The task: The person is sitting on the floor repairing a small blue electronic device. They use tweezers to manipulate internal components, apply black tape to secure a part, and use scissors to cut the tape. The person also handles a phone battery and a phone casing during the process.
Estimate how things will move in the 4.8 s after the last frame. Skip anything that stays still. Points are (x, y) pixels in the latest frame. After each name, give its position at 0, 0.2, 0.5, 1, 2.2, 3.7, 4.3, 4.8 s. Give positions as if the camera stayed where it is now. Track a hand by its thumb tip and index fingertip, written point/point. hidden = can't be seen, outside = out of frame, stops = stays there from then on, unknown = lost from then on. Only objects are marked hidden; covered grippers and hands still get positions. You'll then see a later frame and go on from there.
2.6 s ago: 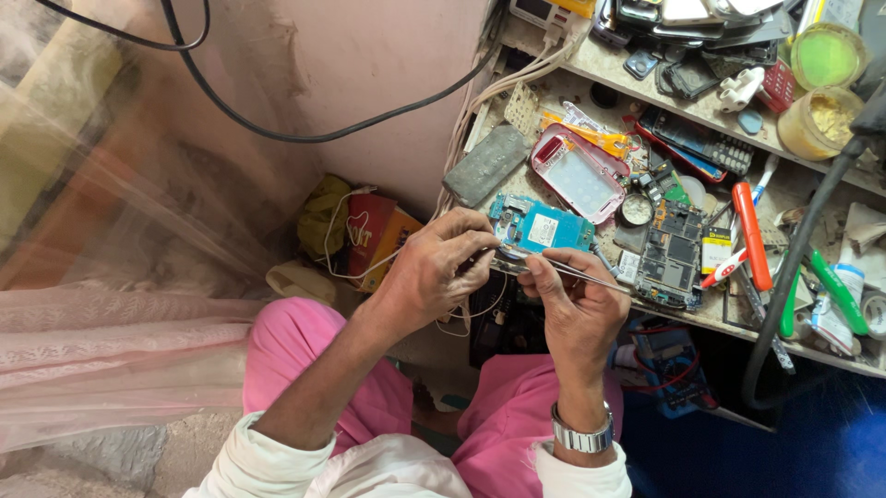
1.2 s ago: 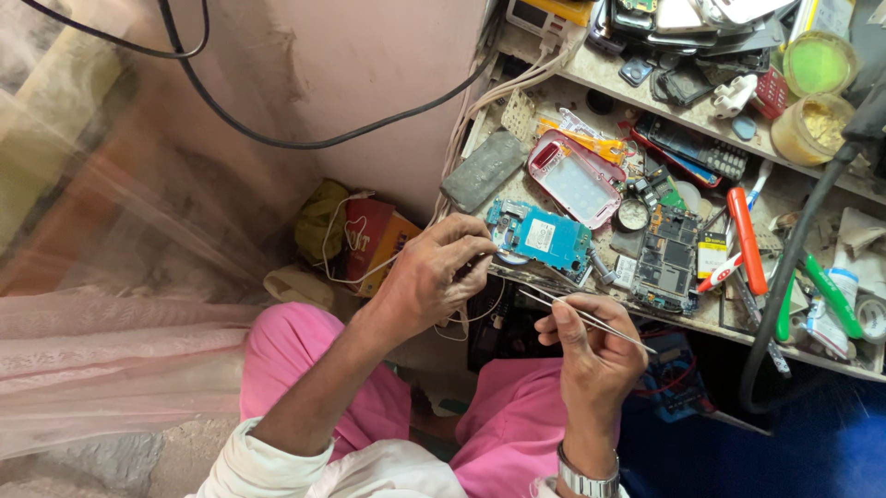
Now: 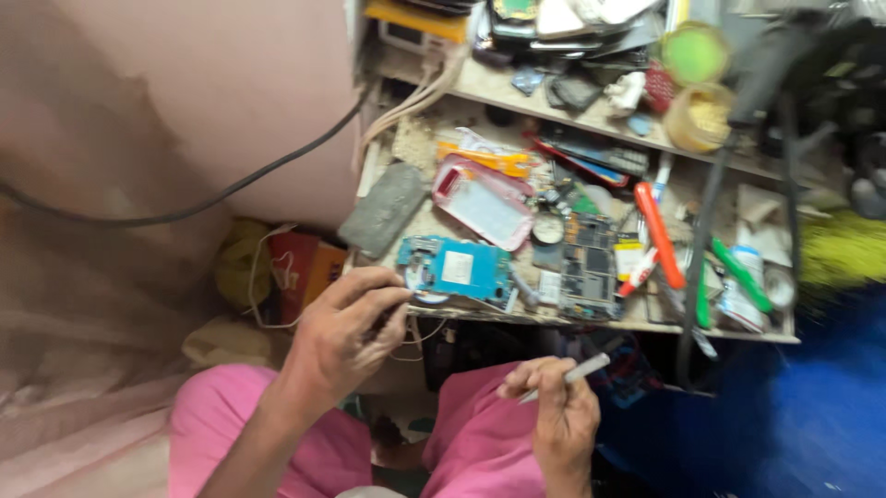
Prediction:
metal tweezers: (568, 376) (631, 314) (673, 242) (621, 260) stops
black tape roll: (779, 288) (779, 288) (779, 288) (779, 288) (779, 288) (779, 288) (807, 276) (540, 433)
left hand: (403, 310)/(405, 289) (405, 316)/(409, 292) (393, 379)/(396, 359) (318, 377)/(308, 351) (233, 377)/(202, 354) (245, 382)/(198, 361) (244, 387)/(199, 365) (442, 465)/(437, 417)
right hand: (548, 366)/(530, 370) (618, 340)/(629, 308) (662, 261)/(679, 226) (676, 267)/(682, 254) (557, 391)/(577, 370) (802, 299)/(808, 298) (797, 292)/(807, 290) (539, 464)/(550, 455)

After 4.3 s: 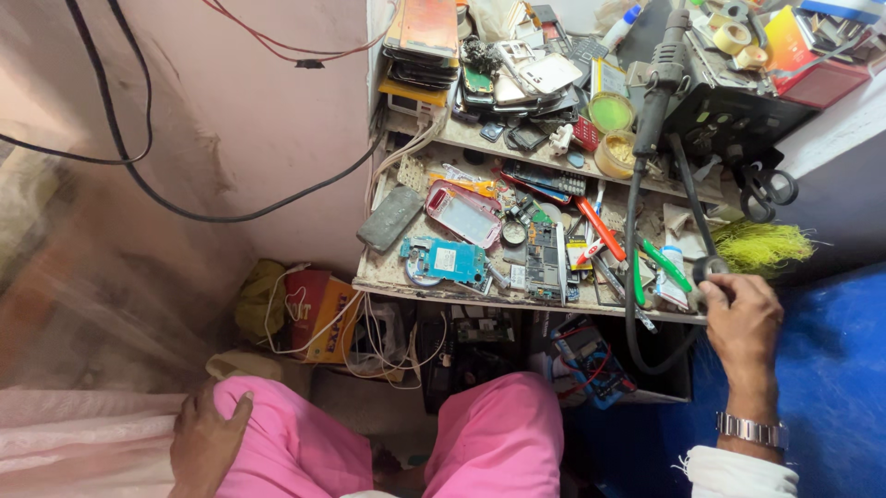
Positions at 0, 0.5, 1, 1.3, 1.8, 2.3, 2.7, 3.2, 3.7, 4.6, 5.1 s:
black tape roll: (710, 271) (490, 391) (423, 417) (416, 427) (401, 430) (398, 454) (403, 453) (422, 452) stops
left hand: (251, 400)/(213, 379) (426, 426)/(421, 387) (438, 430)/(428, 386) (423, 431)/(416, 405) (414, 434)/(411, 405) (415, 465)/(404, 440) (420, 467)/(404, 443) stops
right hand: (705, 284)/(713, 282) (501, 404)/(509, 394) (472, 416)/(477, 370) (453, 433)/(455, 404) (438, 441)/(449, 414) (451, 442)/(438, 411) (454, 445)/(441, 414) (453, 448)/(437, 418) (453, 448)/(440, 420) (451, 453)/(436, 427) (450, 453)/(435, 428)

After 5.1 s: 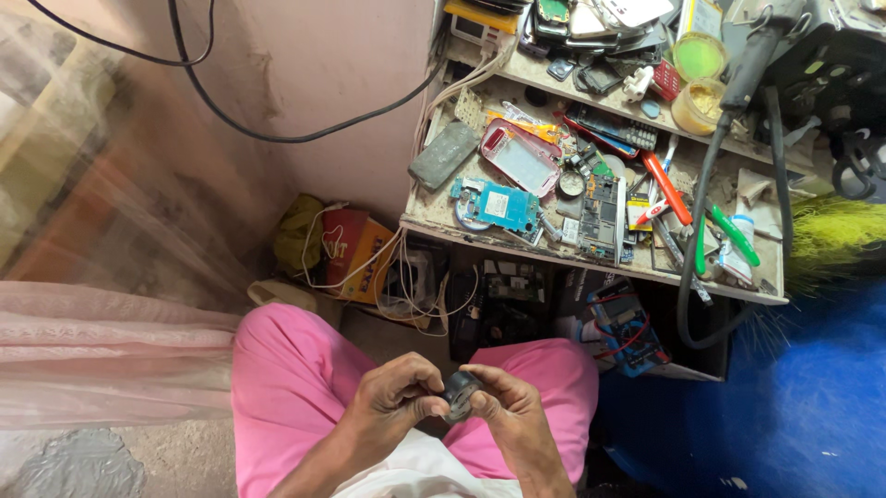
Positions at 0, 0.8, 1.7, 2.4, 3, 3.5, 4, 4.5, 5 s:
black tape roll: (461, 394) (465, 380) (461, 379) (459, 380) (452, 380) (443, 384) (438, 395) (448, 391) (449, 390)
left hand: (447, 409)/(435, 390) (453, 393)/(445, 372) (441, 395)/(437, 372) (435, 385)/(427, 371) (432, 384)/(427, 371) (420, 374)/(416, 344) (427, 380)/(419, 371) (425, 363)/(431, 364) (424, 369)/(438, 360)
right hand: (476, 400)/(462, 374) (484, 383)/(469, 357) (481, 383)/(469, 353) (474, 380)/(466, 353) (472, 379)/(461, 353) (463, 375)/(443, 368) (457, 385)/(437, 386) (467, 391)/(447, 383) (472, 388)/(451, 386)

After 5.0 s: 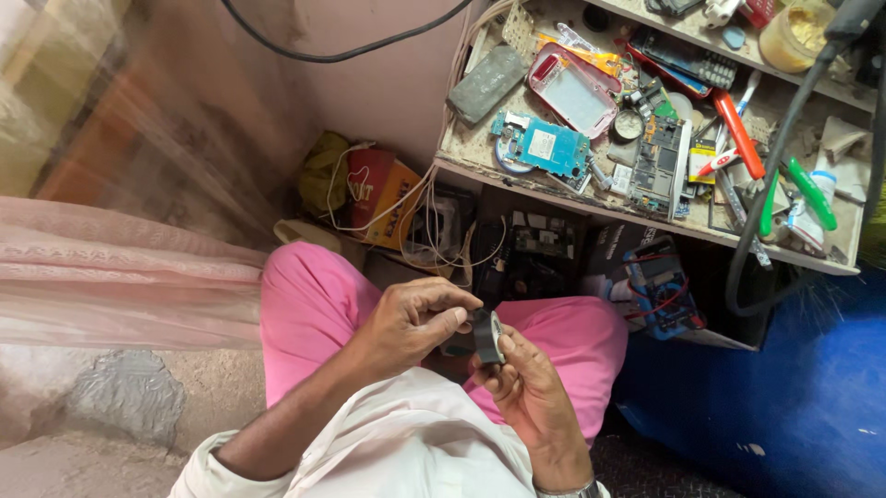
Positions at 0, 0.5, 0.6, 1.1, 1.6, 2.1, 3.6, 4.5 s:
black tape roll: (487, 338) (469, 359) (461, 377) hidden hidden hidden hidden (459, 450)
black-handled scissors: outside outside outside outside outside outside outside (654, 347)
left hand: (463, 314)/(477, 305) (467, 335)/(464, 334) (463, 347)/(459, 347) (435, 409)/(438, 409) (438, 404)/(438, 402) (445, 403)/(446, 403) (444, 417)/(439, 415) (463, 425)/(463, 423)
right hand: (510, 338)/(488, 334) (487, 359)/(466, 353) (483, 382)/(458, 384) (855, 271)/(857, 278) outside outside outside (660, 413)/(649, 408)

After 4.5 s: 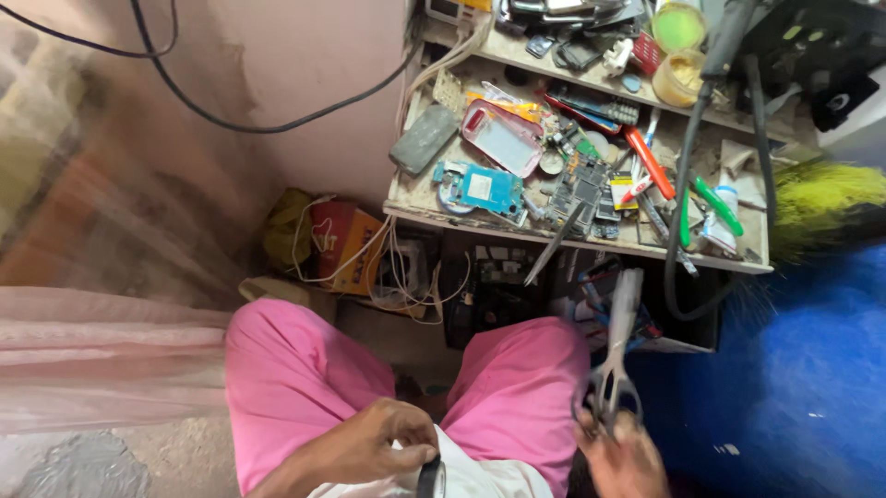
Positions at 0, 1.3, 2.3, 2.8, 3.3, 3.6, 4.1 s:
metal tweezers: (554, 243) hidden (467, 311) (738, 193) (709, 191) stops
black tape roll: (429, 480) (385, 431) (360, 430) (392, 429) (422, 441) (441, 459) (436, 486)
black-handled scissors: (615, 360) (392, 391) (353, 397) (383, 395) (406, 389) (431, 397) (445, 425)
left hand: (432, 454)/(432, 452) (379, 395)/(389, 406) (346, 409)/(355, 411) (381, 411)/(384, 411) (412, 412)/(413, 414) (437, 427)/(437, 426) (435, 461)/(437, 455)
right hand: (627, 424)/(617, 419) (451, 400)/(441, 401) (474, 342)/(481, 351) (739, 222)/(746, 223) (509, 393)/(492, 370) (457, 454)/(441, 429) (472, 475)/(451, 433)

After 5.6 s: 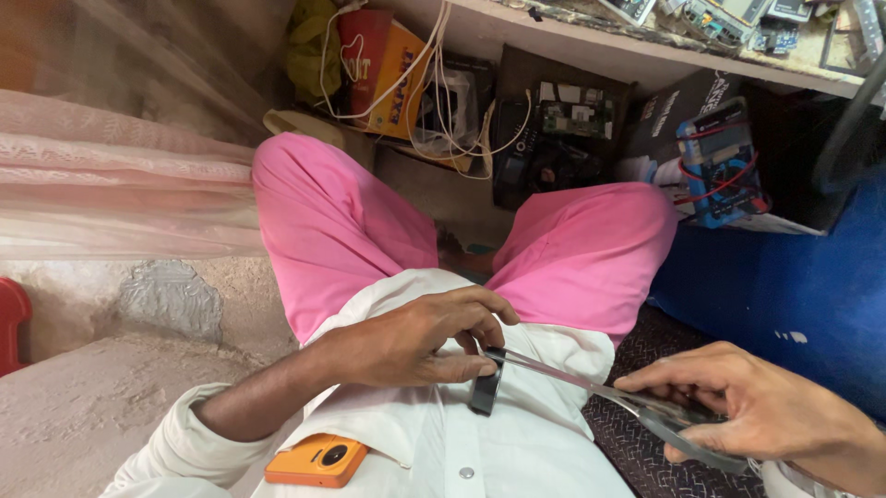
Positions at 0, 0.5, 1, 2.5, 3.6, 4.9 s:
black tape roll: (485, 389) (482, 387) (481, 389) (476, 387) (623, 297) outside
black-handled scissors: (616, 397) (609, 391) (608, 390) (613, 384) (679, 250) (571, 137)
left hand: (487, 371)/(491, 350) (486, 373)/(492, 351) (488, 372)/(493, 352) (476, 369)/(499, 310) (451, 299)/(457, 261) (427, 205)/(508, 151)
right hand: (664, 458)/(619, 388) (650, 450)/(604, 378) (651, 450)/(599, 379) (663, 462)/(614, 376) (613, 289)/(644, 242) (526, 187)/(534, 141)

